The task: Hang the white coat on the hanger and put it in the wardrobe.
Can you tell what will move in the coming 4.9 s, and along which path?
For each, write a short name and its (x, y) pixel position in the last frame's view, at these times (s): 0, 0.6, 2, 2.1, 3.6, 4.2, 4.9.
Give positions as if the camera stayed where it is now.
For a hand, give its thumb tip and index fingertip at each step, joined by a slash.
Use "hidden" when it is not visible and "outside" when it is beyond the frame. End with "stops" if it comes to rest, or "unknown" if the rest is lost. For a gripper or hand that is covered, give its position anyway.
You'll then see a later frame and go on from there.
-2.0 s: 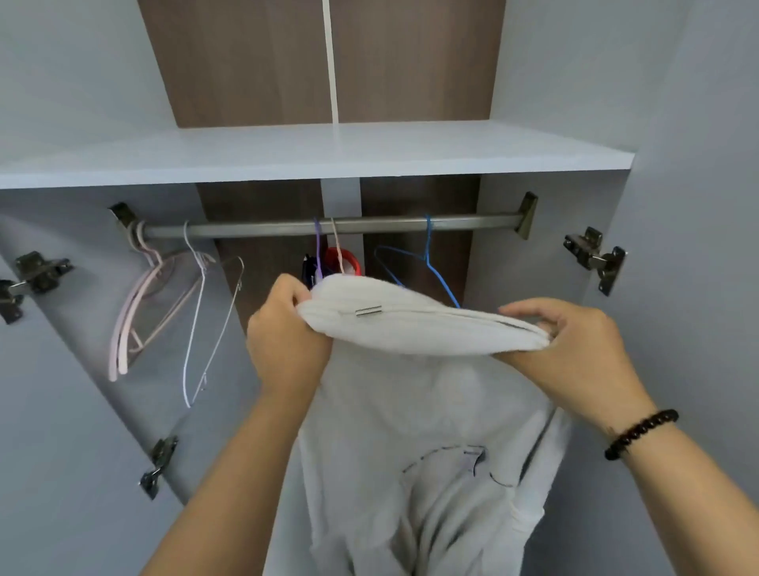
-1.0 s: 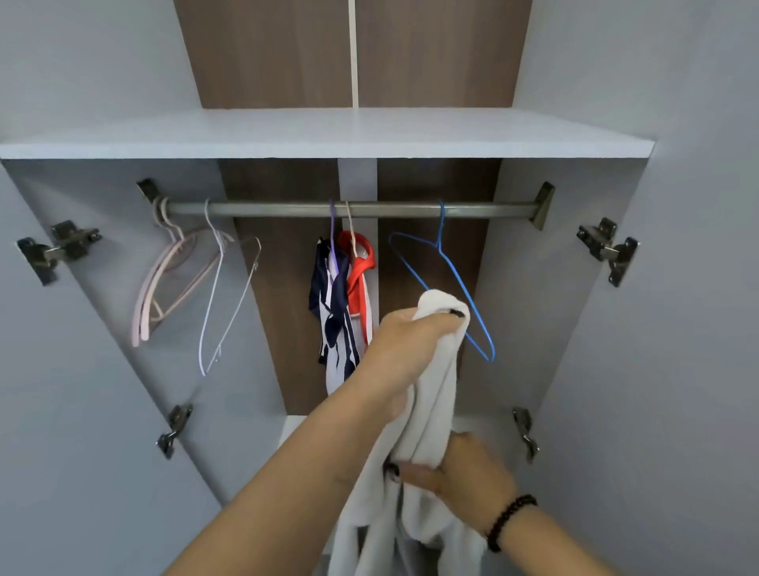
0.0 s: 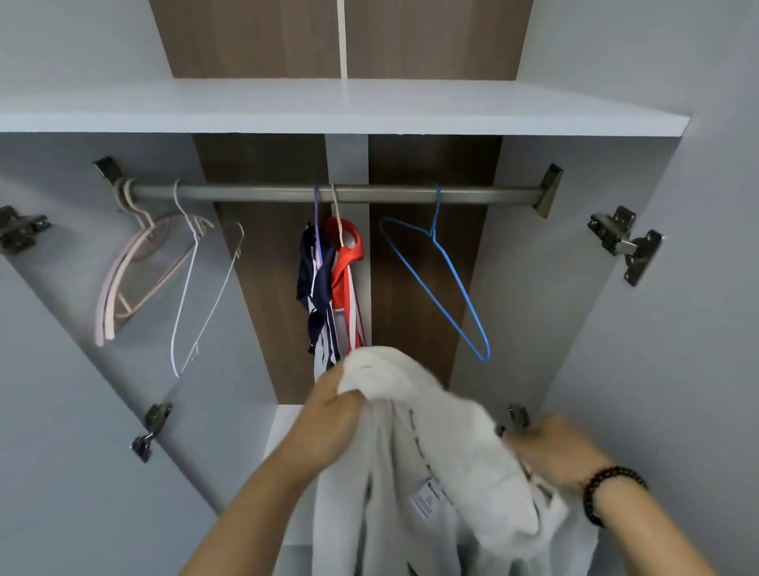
white hooded zip coat: (427, 475) (397, 410) (324, 535) (318, 569) outside outside outside
blue wire hanger: (438, 273) (438, 273) (409, 420) (409, 484) outside outside outside
left hand: (377, 378)/(400, 373) (400, 374)/(409, 355) (291, 430)/(278, 430) (282, 446)/(267, 456) outside outside outside
right hand: (497, 427)/(521, 455) (448, 303)/(472, 278) (472, 496)/(478, 514) (460, 518)/(466, 551) outside unknown

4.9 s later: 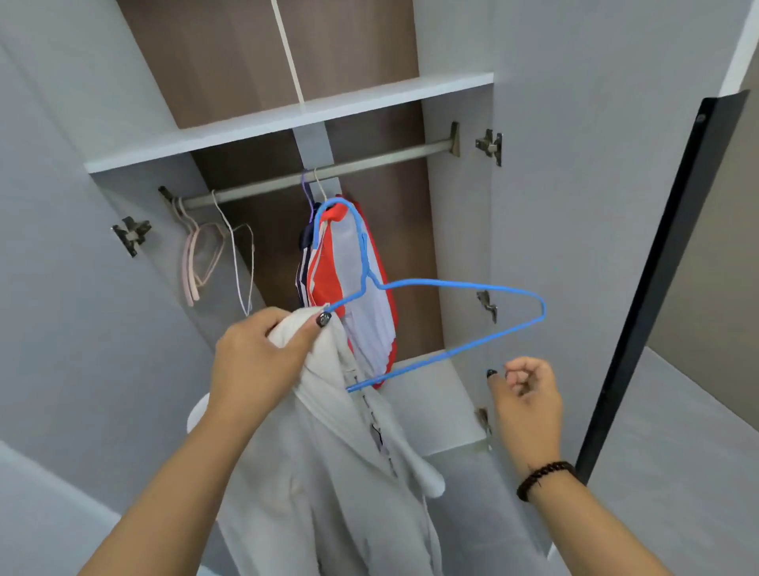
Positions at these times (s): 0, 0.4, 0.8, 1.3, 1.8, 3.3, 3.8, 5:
white hooded zip coat: (326, 457) (364, 448) (384, 444) (368, 437) (329, 445) (403, 311) (432, 272) (402, 247)
blue wire hanger: (385, 327) (425, 320) (348, 355) (248, 419) (303, 392) (420, 301) (438, 253) (388, 204)
left hand: (317, 314)/(304, 335) (368, 302)/(346, 319) (268, 364)/(265, 385) (147, 446)/(138, 455) (218, 396)/(208, 422) (395, 271)/(377, 274) (423, 235)/(404, 214) (412, 256)/(407, 255)
right hand: (491, 375)/(504, 368) (364, 400)/(367, 412) (402, 344)/(388, 330) (447, 294)/(452, 307) (375, 300)/(399, 301) (419, 272)/(428, 275) (441, 233)/(454, 234) (385, 195)/(396, 195)

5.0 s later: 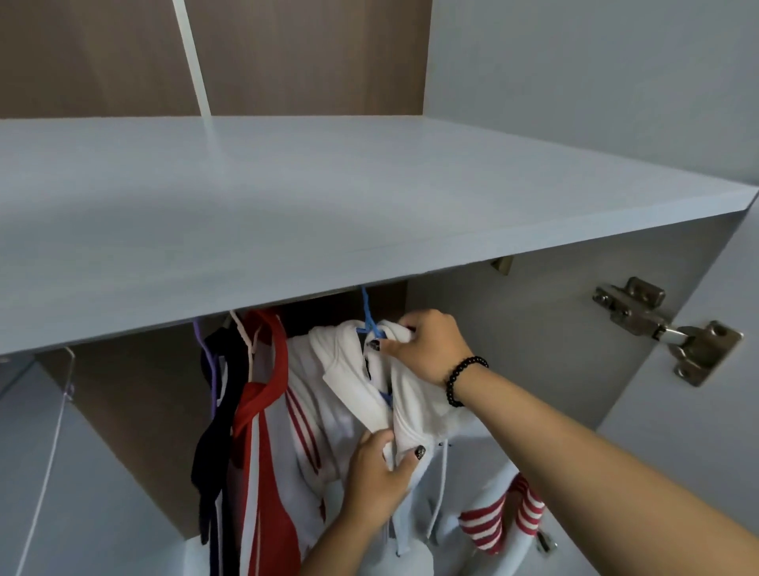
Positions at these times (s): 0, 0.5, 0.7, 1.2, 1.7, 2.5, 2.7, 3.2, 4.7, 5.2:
white hooded zip coat: (409, 451) (425, 485) (431, 513) (477, 523) (470, 555) (480, 553) (480, 560) outside outside outside
blue wire hanger: (375, 344) (374, 361) stops
left hand: (419, 451)/(404, 438) (386, 484)/(383, 479) (390, 499)/(391, 512) (453, 473)/(437, 499) outside outside outside outside outside outside
right hand: (378, 340)/(405, 350) (400, 385)/(399, 360) (458, 441)/(456, 400) outside (447, 551)/outside outside outside outside outside outside

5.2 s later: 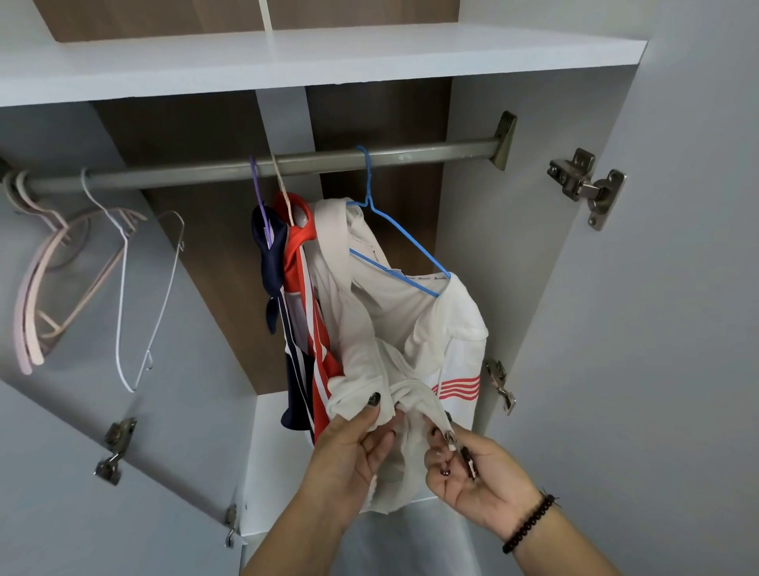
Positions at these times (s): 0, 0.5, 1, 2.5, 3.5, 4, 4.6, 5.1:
white hooded zip coat: (401, 350) (395, 345) (394, 343) (393, 350) (379, 347) (371, 344) stops
left hand: (379, 406)/(384, 396) (384, 406)/(389, 396) (389, 392)/(377, 389) (379, 425)/(363, 428) (318, 461)/(320, 448) (346, 459)/(318, 444) (336, 444)/(311, 461) (315, 484)/(292, 500)
right hand: (431, 422)/(419, 426) (432, 424)/(424, 403) (412, 420)/(402, 390) (400, 429)/(381, 453) (355, 411)/(362, 419) (342, 418)/(346, 431) (347, 395)/(347, 398) (342, 384)/(338, 391)

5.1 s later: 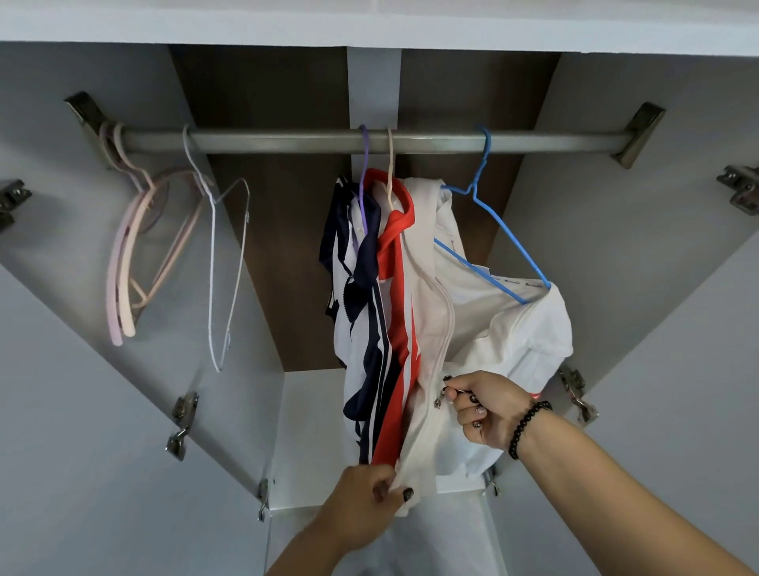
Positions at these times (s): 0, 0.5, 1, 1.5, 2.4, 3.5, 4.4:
white hooded zip coat: (480, 344) (456, 359) (444, 365) (435, 370) (500, 327) (509, 340) (523, 342)
blue wire hanger: (480, 233) (480, 233) (480, 233) (480, 233) (480, 233) (547, 217) (502, 226)
left hand: (408, 486)/(384, 501) (421, 424)/(393, 424) (403, 421)/(365, 443) (379, 415)/(346, 438) (473, 328)/(464, 337) (492, 223)/(506, 217) (503, 293)/(492, 298)
right hand: (448, 388)/(455, 397) (431, 376)/(431, 389) (425, 377)/(424, 387) (447, 311)/(445, 314) (500, 286)/(505, 286) (501, 302)/(490, 307) (541, 263)/(533, 267)

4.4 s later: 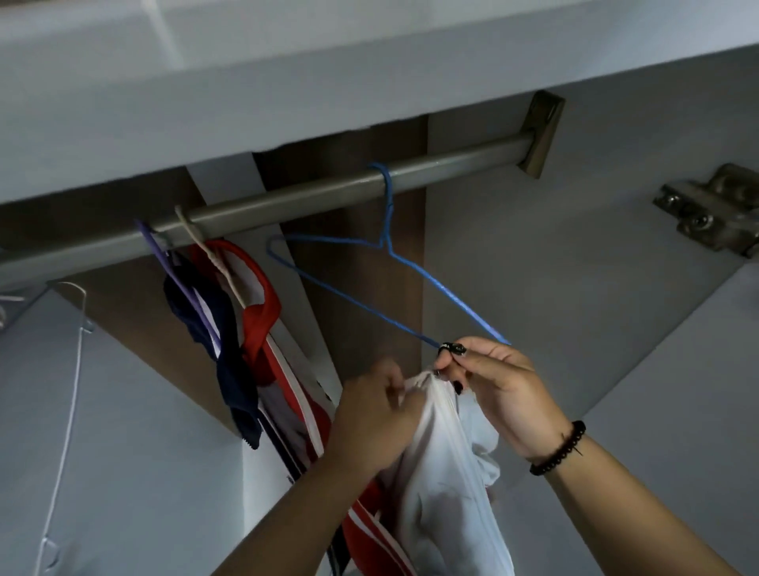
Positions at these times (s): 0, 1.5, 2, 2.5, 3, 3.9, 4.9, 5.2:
white hooded zip coat: (448, 481) outside outside outside outside (349, 523) (370, 475) (348, 551)
blue wire hanger: (385, 283) (385, 283) (385, 283) (385, 283) (385, 283) (385, 283) (425, 269) (470, 365)
left hand: (416, 389)/(403, 398) (320, 514)/(329, 527) (346, 473)/(362, 464) (344, 490)/(370, 487) (305, 505)/(303, 506) (339, 388)/(338, 433) (346, 427)/(329, 388) (305, 459)/(285, 432)
right hand: (449, 354)/(438, 367) (376, 494)/(366, 511) (394, 556)/outside (355, 537)/(378, 540) (483, 497)/(485, 526) (396, 337)/(419, 290) (422, 201)/(408, 201) (447, 302)/(448, 311)

